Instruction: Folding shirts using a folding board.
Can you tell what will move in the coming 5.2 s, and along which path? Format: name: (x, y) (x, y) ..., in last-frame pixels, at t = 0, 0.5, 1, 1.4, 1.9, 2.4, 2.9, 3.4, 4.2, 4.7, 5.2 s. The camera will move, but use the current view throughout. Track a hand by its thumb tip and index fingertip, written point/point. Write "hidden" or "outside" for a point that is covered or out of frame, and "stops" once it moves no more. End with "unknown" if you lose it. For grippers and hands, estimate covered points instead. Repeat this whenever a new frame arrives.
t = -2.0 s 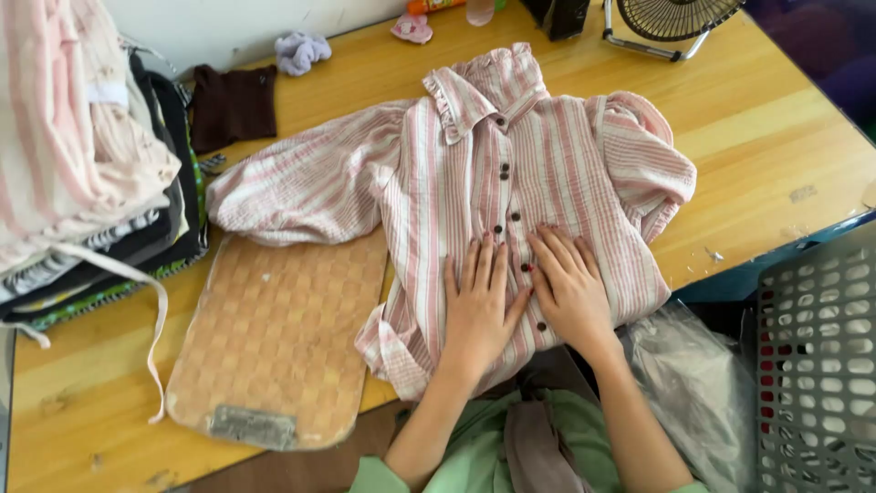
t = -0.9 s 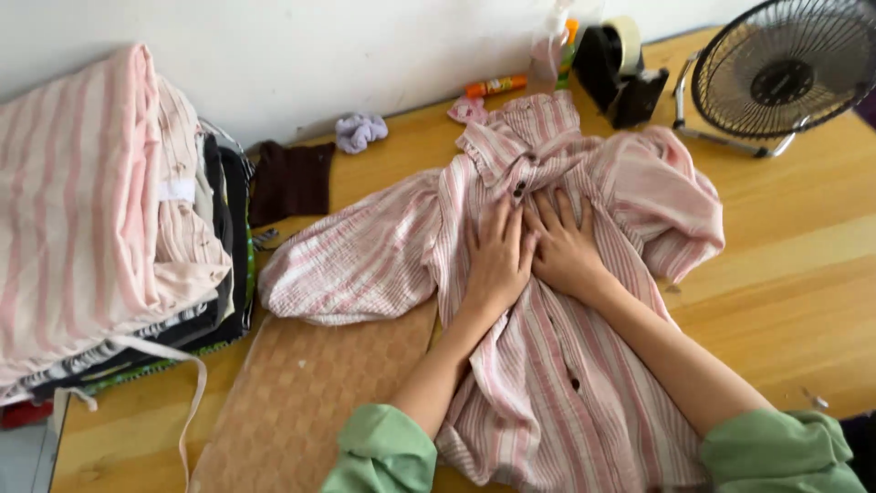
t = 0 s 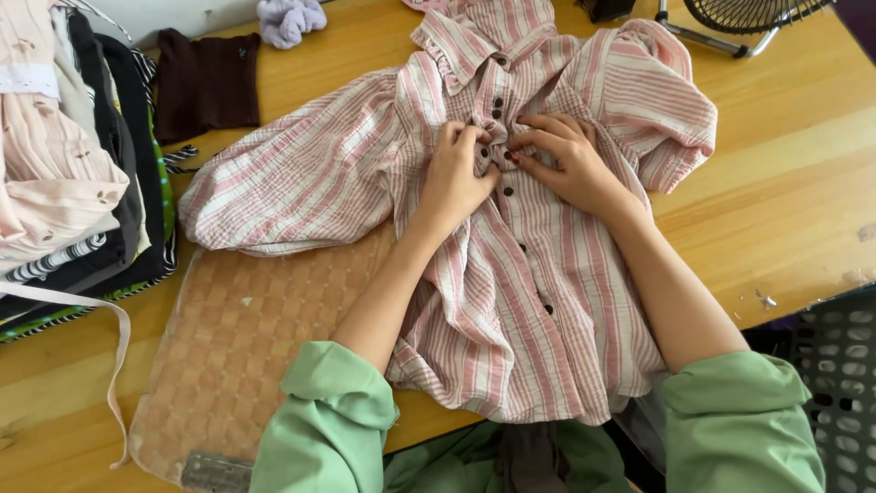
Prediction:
left hand: (496, 168)/(483, 139) (491, 139)/(486, 145) (486, 147)/(494, 140) (508, 177)/(495, 148) (504, 171)/(507, 149) (513, 175)/(519, 151) (514, 171)/(512, 149) (513, 165)/(509, 154) (511, 158)/(516, 151) (518, 162)/(512, 151) (509, 159)/(511, 151)
right hand: (519, 163)/(514, 146) (513, 164)/(518, 149) (523, 175)/(519, 147) (530, 169)/(537, 158) (518, 170)/(524, 156) (532, 159)/(522, 163) (533, 158)/(516, 158) (534, 157)/(524, 161) (531, 154)/(520, 156) (523, 154)/(520, 150) (532, 150)/(519, 143)

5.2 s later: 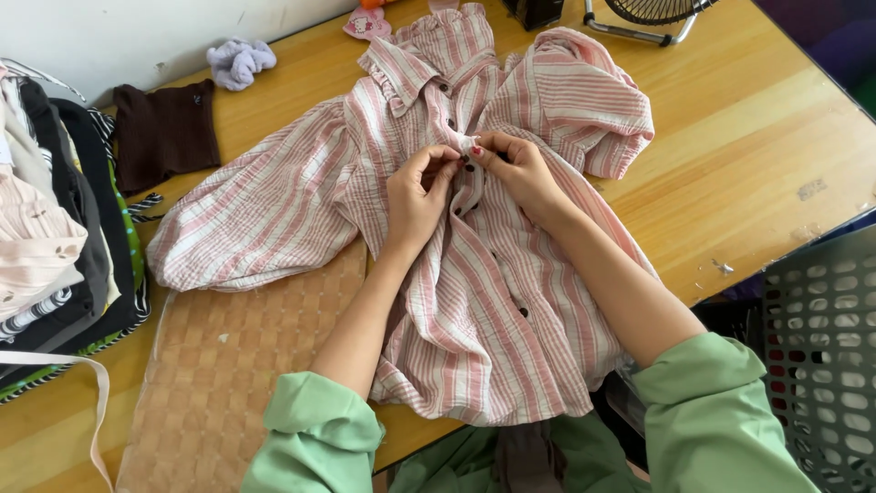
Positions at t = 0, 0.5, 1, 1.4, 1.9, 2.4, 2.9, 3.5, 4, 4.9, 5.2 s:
left hand: (455, 163)/(456, 155) (442, 188)/(449, 175) (485, 205)/(480, 173) (459, 184)/(428, 167) (445, 176)/(448, 143) (464, 189)/(467, 171) (467, 187)/(472, 166) (471, 189)/(469, 160) (465, 176)/(462, 170) stops
right hand: (475, 152)/(464, 148) (532, 109)/(530, 93) (482, 183)/(471, 168) (477, 190)/(480, 173) (477, 189)/(479, 168) (481, 174)/(487, 165) (479, 179)/(474, 169) (478, 170)/(471, 169) stops

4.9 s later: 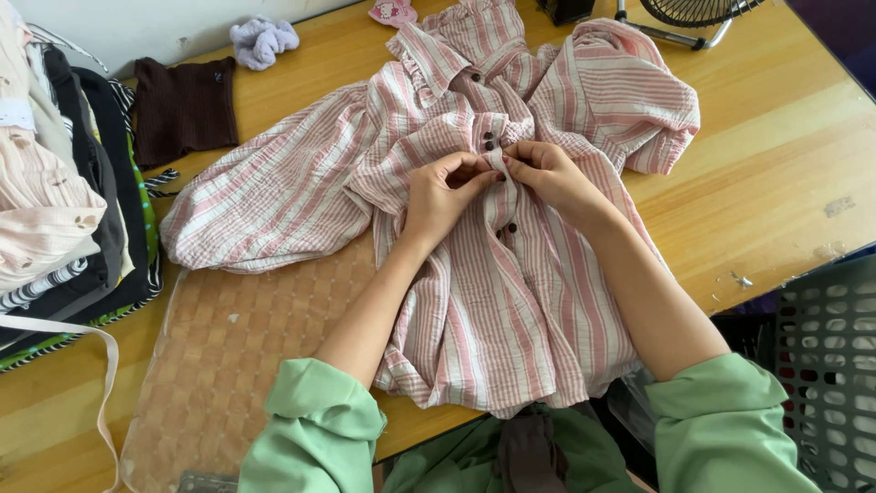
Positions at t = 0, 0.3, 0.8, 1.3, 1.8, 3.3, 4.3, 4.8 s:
pink and white striped shirt: (490, 216) (491, 216) (490, 218) (481, 218) (473, 212) (466, 187) stops
left hand: (494, 176)/(490, 167) (490, 175)/(486, 164) (484, 171)/(485, 166) (489, 175)/(482, 165) (513, 240)/(490, 185) (446, 162)/(442, 152) (457, 172)/(452, 161) (459, 166)/(453, 159)
right hand: (505, 162)/(496, 165) (500, 165)/(497, 162) (498, 167)/(495, 157) (501, 177)/(500, 154) (492, 160)/(507, 119) (468, 166)/(474, 161) (473, 159)/(469, 156) (473, 154)/(471, 154)

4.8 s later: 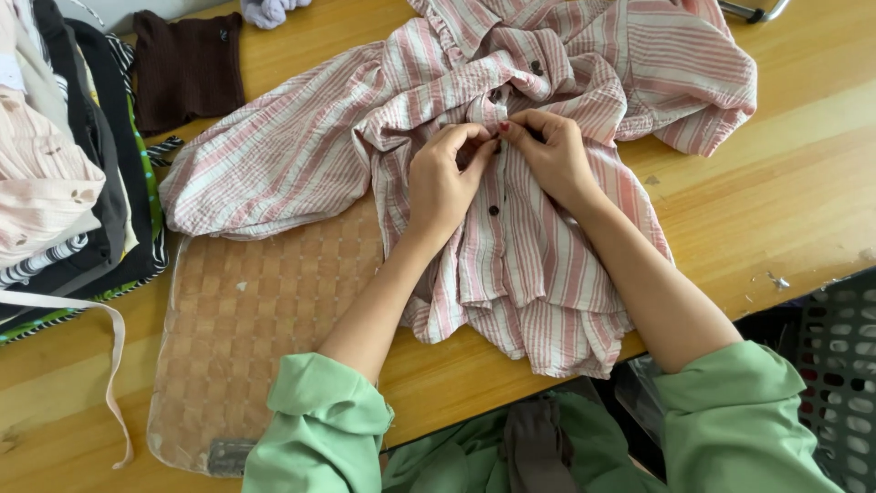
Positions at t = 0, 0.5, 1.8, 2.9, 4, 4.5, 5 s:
pink and white striped shirt: (493, 164) (495, 168) (494, 183) (500, 185) (519, 235) (508, 246) (499, 251)
left hand: (489, 143)/(483, 134) (495, 148)/(480, 138) (485, 226)/(483, 211) (502, 237)/(496, 216) (386, 290)/(398, 277) (459, 130)/(443, 105) (439, 127)/(430, 131)
right hand: (505, 130)/(501, 130) (504, 132)/(509, 131) (505, 222)/(504, 221) (507, 224)/(504, 223) (644, 278)/(646, 258) (497, 78)/(503, 42) (602, 106)/(604, 114)

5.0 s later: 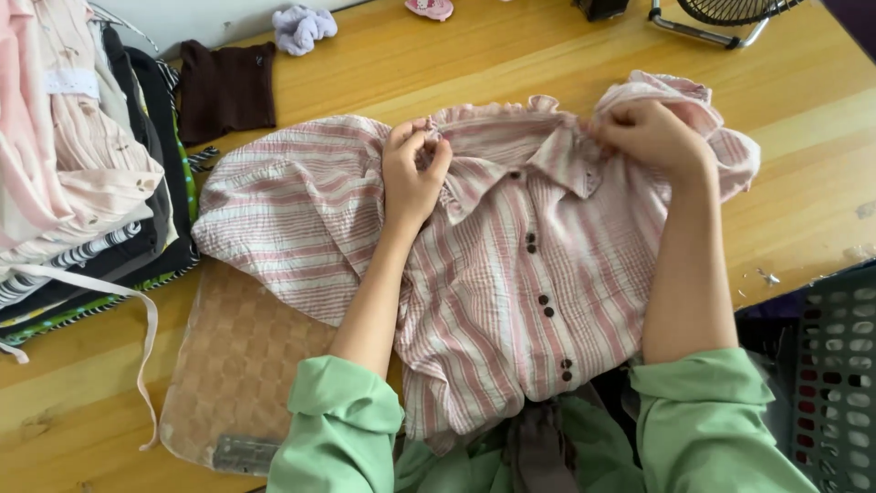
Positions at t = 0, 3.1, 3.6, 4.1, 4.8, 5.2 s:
pink and white striped shirt: (500, 260) (809, 121) (553, 241) (549, 247) (514, 272) (512, 261)
left hand: (445, 147)/(437, 151) (319, 23)/(344, 1) (281, 146)/(272, 116) (327, 220)/(329, 202) (302, 212)/(303, 196) (305, 204)/(311, 187)

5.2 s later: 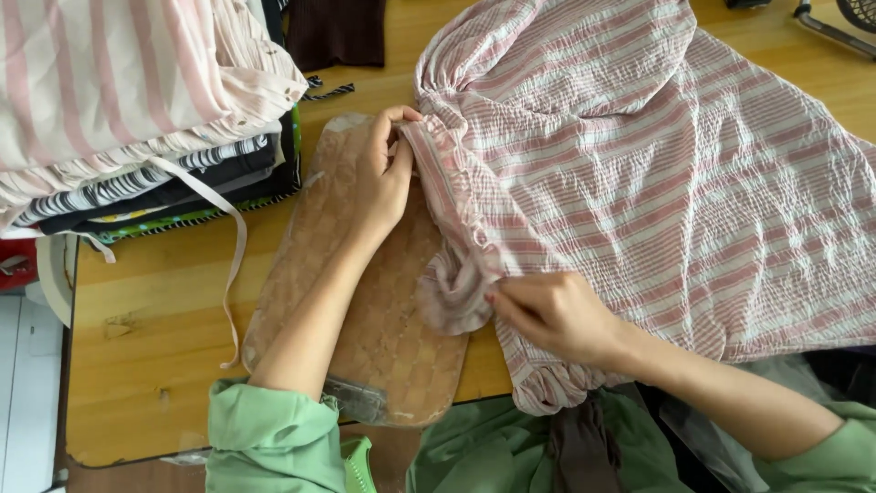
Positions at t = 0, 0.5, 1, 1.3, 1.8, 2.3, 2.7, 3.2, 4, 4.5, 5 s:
pink and white striped shirt: (643, 205) (639, 214) (646, 216) (652, 219) (636, 229) (628, 232) (624, 220) (626, 206) (668, 203) (659, 218) (660, 222)
left hand: (408, 138)/(418, 122) (410, 139)/(421, 125) (517, 280)/(512, 255) (434, 265)/(445, 255) (350, 201)/(357, 179) (472, 286)/(464, 209) (457, 108)/(429, 92) (440, 60)/(435, 56) (459, 193)/(431, 161) (483, 311)/(434, 293) (426, 277)/(429, 270)
right hand: (493, 309)/(496, 306) (507, 224)/(487, 208) (562, 218)/(540, 197) (558, 287)/(533, 256) (823, 265)/(856, 231) (853, 283)/(854, 275) (745, 126)/(752, 112) (843, 47)/(874, 36) (772, 146)/(803, 106) (667, 244)/(682, 195) (665, 256)/(671, 217)

